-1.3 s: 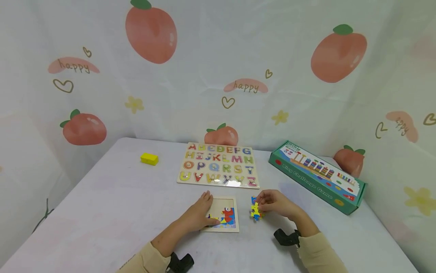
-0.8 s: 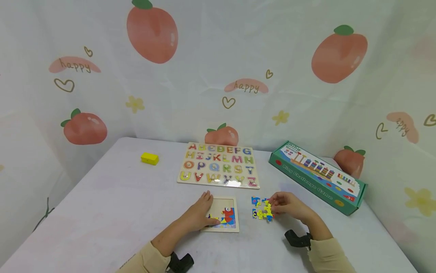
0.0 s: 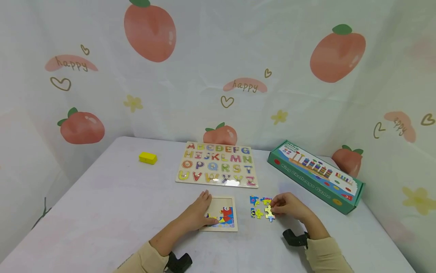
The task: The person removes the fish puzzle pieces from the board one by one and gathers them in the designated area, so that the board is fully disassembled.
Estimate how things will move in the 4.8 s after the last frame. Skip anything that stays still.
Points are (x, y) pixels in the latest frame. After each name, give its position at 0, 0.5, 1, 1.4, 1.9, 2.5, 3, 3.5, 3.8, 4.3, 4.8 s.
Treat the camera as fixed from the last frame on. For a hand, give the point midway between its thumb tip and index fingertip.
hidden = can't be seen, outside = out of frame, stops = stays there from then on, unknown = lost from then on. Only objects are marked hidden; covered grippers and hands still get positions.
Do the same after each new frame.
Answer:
red puzzle piece with eye: (227, 212) (227, 212) (227, 212) (227, 212) (227, 212) (227, 212) (228, 212) (227, 212) (227, 212) (227, 213) (235, 207)
right hand: (268, 211) (268, 212) (268, 212) (268, 211) (268, 211) (244, 206) (228, 210) (227, 213) (228, 213) (227, 210) (236, 205)

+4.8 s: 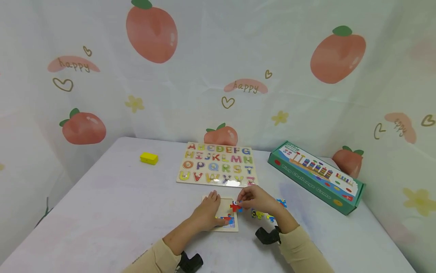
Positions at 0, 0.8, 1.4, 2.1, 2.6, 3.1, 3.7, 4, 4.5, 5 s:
red puzzle piece with eye: (236, 207) (274, 213) (284, 215) stops
right hand: (236, 206) (273, 209) (284, 212) (285, 215) (284, 216) (284, 215) (281, 213) (266, 210) (221, 214) (208, 222)

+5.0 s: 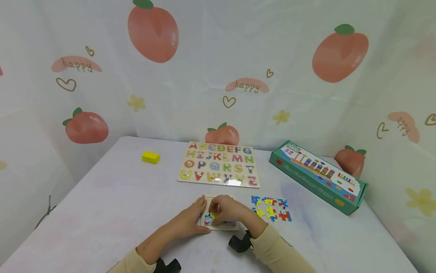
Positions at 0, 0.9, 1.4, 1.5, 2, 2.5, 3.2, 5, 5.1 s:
light blue corner puzzle piece: (209, 220) (210, 219) (212, 218) (215, 218) (237, 218) (250, 222) (258, 227) stops
right hand: (209, 221) (209, 218) (212, 213) (215, 213) (236, 214) (251, 218) (257, 224) (257, 227) (258, 228)

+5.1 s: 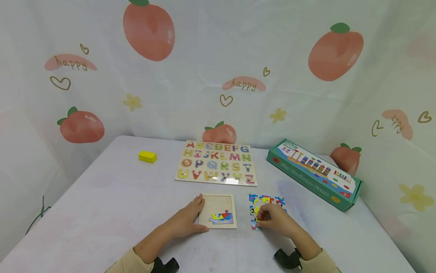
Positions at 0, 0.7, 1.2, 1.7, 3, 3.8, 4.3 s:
right hand: (255, 226) (251, 219) (237, 214) (227, 211) (218, 221) (219, 220) (220, 216)

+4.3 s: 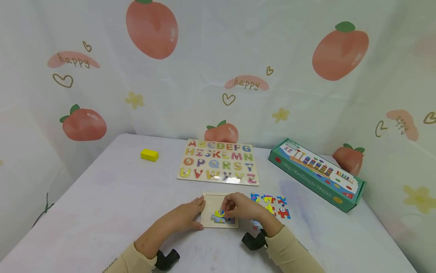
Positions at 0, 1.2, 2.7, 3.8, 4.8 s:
yellow and blue edge puzzle piece: (219, 216) (249, 217) (272, 223) stops
right hand: (221, 216) (251, 216) (274, 223) (273, 227) (272, 230)

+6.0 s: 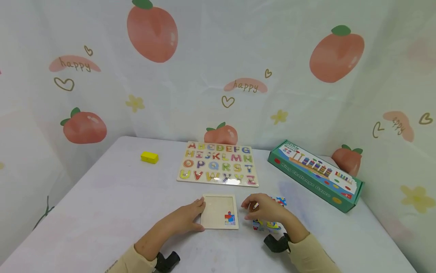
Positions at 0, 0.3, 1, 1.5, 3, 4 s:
red and blue corner puzzle piece: (230, 218) (230, 218) (230, 218) (231, 219) (276, 216) (289, 227)
right hand: (240, 215) (231, 216) (227, 219) (228, 216) (273, 216) (288, 225)

